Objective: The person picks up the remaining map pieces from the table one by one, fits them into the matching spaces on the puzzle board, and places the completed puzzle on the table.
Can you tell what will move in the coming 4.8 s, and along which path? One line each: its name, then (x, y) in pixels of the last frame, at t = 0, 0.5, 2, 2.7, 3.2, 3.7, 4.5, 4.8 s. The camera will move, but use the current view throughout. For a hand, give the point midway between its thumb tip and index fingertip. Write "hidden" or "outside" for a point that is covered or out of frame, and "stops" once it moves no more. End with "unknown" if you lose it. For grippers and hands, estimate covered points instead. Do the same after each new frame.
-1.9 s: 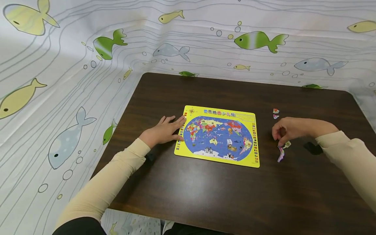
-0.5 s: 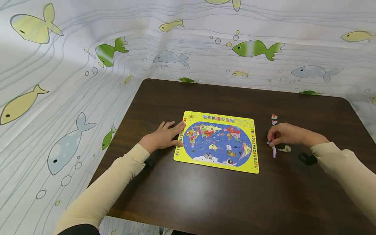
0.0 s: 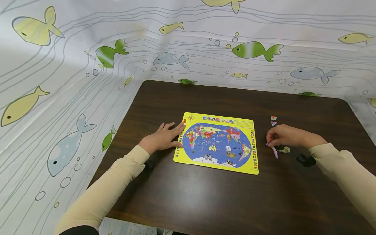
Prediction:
long pink-purple map piece: (274, 150) (273, 150) (245, 153) stops
right hand: (268, 146) (267, 145) (242, 148) (241, 150) (241, 151) (251, 140) (289, 149) (287, 151)

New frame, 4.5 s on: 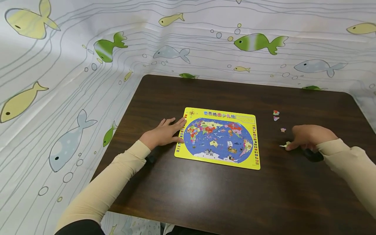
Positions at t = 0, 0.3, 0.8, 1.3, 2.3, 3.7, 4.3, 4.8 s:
pale yellow-green map piece: (287, 144) (286, 143) (286, 141) (285, 142) (286, 142) (281, 137) (257, 142) (250, 146)
right hand: (292, 145) (289, 147) (287, 138) (287, 141) (284, 141) (278, 134) (256, 140) (250, 143)

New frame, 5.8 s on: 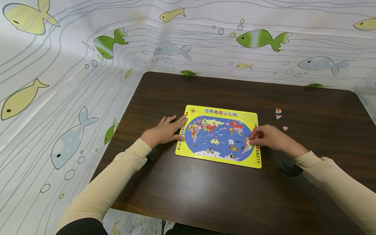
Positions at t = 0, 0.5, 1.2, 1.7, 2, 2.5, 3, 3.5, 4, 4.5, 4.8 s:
small pink map piece: (286, 128) (286, 128) (285, 128) (285, 128) (285, 128) (284, 127) (281, 127) (280, 127) stops
right hand: (249, 143) (286, 121) (284, 128) (284, 127) (284, 128) (285, 127) (284, 128) (281, 128) (281, 128) (279, 127) (279, 125)

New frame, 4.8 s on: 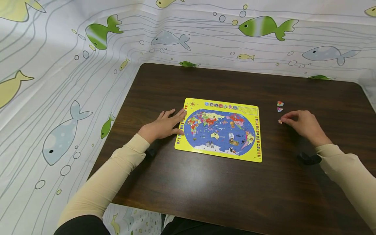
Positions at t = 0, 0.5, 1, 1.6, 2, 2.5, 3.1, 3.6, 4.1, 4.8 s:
small pink map piece: (280, 121) (280, 122) (279, 124) (280, 124) (281, 123) (274, 120) (249, 132) stops
right hand: (281, 120) (280, 120) (279, 123) (279, 124) (281, 122) (274, 119) (250, 131) (250, 135) (252, 129) (287, 102)

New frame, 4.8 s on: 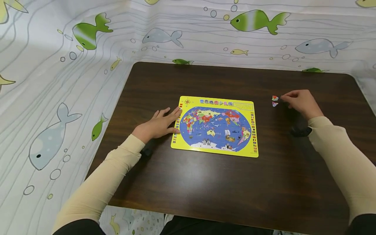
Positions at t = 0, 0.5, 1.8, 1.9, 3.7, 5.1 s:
red and green multicolored map piece: (275, 98) (274, 98) (273, 98) (273, 99) (269, 94) (189, 121)
right hand: (281, 97) (275, 97) (274, 98) (273, 98) (269, 93) (187, 122)

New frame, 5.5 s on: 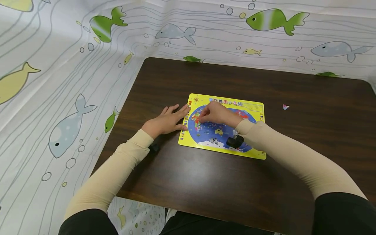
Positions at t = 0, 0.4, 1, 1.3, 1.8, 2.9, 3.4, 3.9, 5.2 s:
right hand: (196, 121) (195, 122) (194, 123) (198, 119) (283, 98) (287, 107) (288, 106) (290, 105) unknown

